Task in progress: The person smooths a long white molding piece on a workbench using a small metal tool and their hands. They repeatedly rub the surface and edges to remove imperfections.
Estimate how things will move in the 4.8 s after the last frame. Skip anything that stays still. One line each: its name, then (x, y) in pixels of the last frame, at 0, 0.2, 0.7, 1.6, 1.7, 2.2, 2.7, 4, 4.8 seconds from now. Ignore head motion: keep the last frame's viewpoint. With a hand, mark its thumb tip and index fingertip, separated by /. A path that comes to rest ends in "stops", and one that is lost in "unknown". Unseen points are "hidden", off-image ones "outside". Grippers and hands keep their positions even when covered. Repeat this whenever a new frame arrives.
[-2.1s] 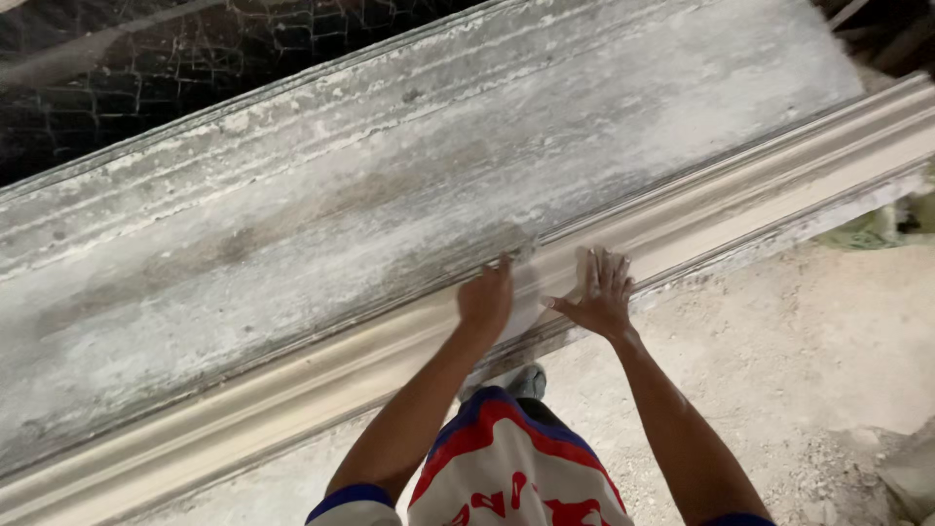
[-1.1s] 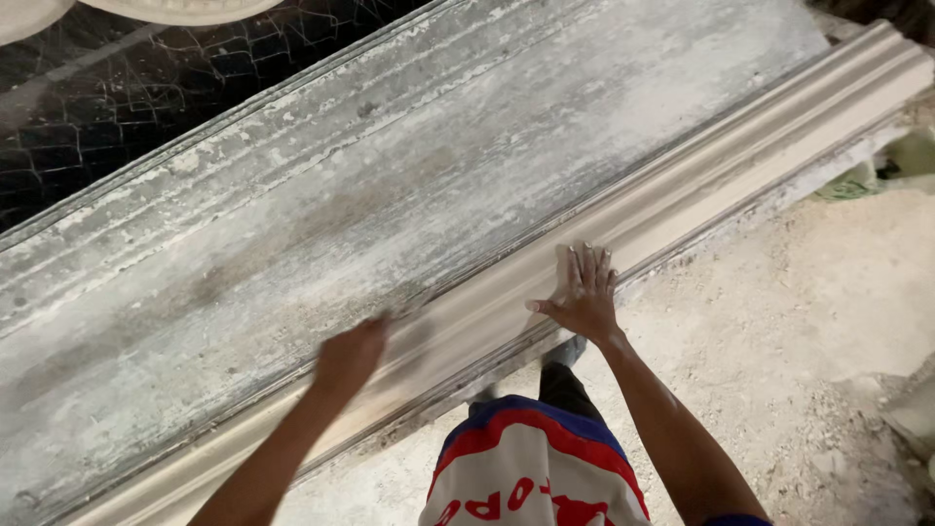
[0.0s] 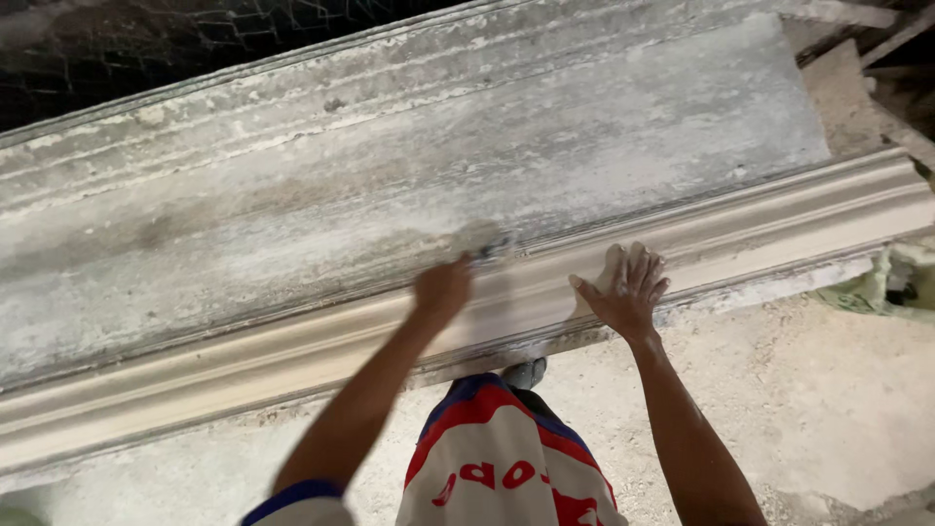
small metal scraper: (486, 251) (544, 242) (529, 260) (617, 234) (551, 251) (543, 252) (504, 262) (709, 221) (690, 211)
left hand: (466, 270)/(465, 257) (520, 262)/(522, 245) (502, 276)/(502, 270) (591, 254)/(589, 253) (528, 266)/(539, 252) (529, 265)/(525, 248) (487, 279)/(489, 251) (687, 247)/(681, 229) (666, 228)/(680, 216)
right hand: (576, 287)/(623, 249) (582, 286)/(625, 247) (591, 282)/(637, 244) (605, 282)/(650, 244) (608, 281)/(649, 240) (612, 277)/(656, 237) (729, 237)/(775, 204) (763, 257)/(791, 205) (761, 257)/(789, 201)

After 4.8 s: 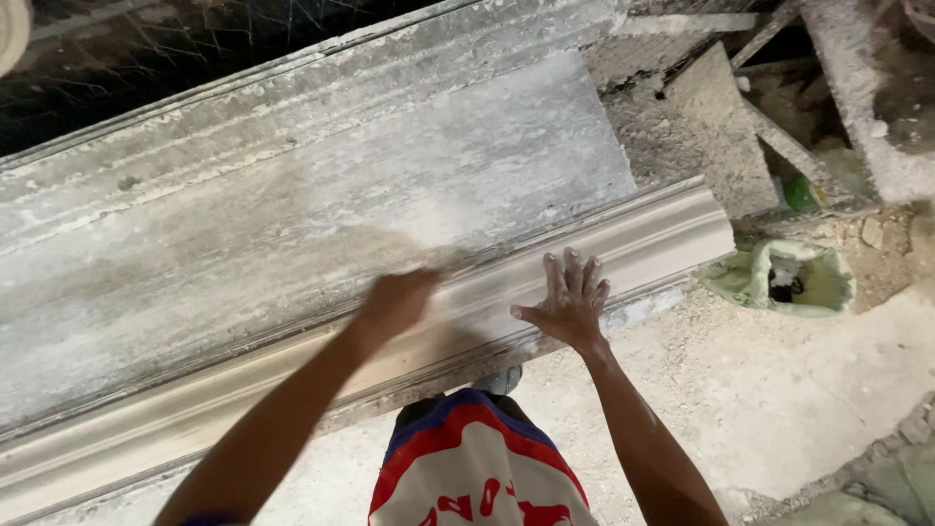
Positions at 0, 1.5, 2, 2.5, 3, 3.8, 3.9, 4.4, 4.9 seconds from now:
small metal scraper: (450, 267) (618, 224) (491, 284) (515, 270) (605, 238) (630, 232) (654, 227) (664, 227) (627, 238)
left hand: (423, 285)/(442, 272) (597, 247)/(596, 234) (479, 303)/(476, 281) (500, 287)/(495, 275) (588, 260)/(591, 239) (613, 247)/(611, 237) (633, 239)/(637, 224) (632, 241)/(641, 221) (613, 252)/(608, 234)
right hand: (512, 313)/(550, 255) (548, 323)/(570, 271) (709, 233)/(729, 220) (716, 241)/(746, 218) (723, 239)/(753, 217) (717, 241)/(748, 217) (717, 242)/(746, 217) (731, 237)/(763, 212) (732, 238)/(766, 212)

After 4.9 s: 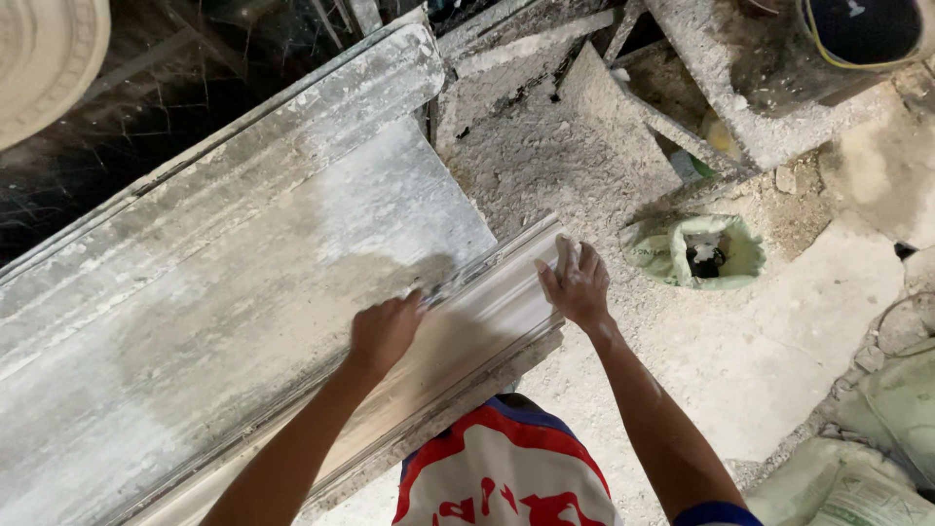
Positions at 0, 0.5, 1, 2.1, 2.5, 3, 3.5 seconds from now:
small metal scraper: (440, 292) (444, 289) (497, 259) (484, 285) (506, 272) (522, 254) (514, 259)
left hand: (426, 310)/(423, 291) (437, 308)/(434, 288) (473, 274)/(475, 261) (459, 312)/(471, 287) (474, 302)/(486, 278) (496, 288)/(501, 268) (505, 280)/(506, 272)

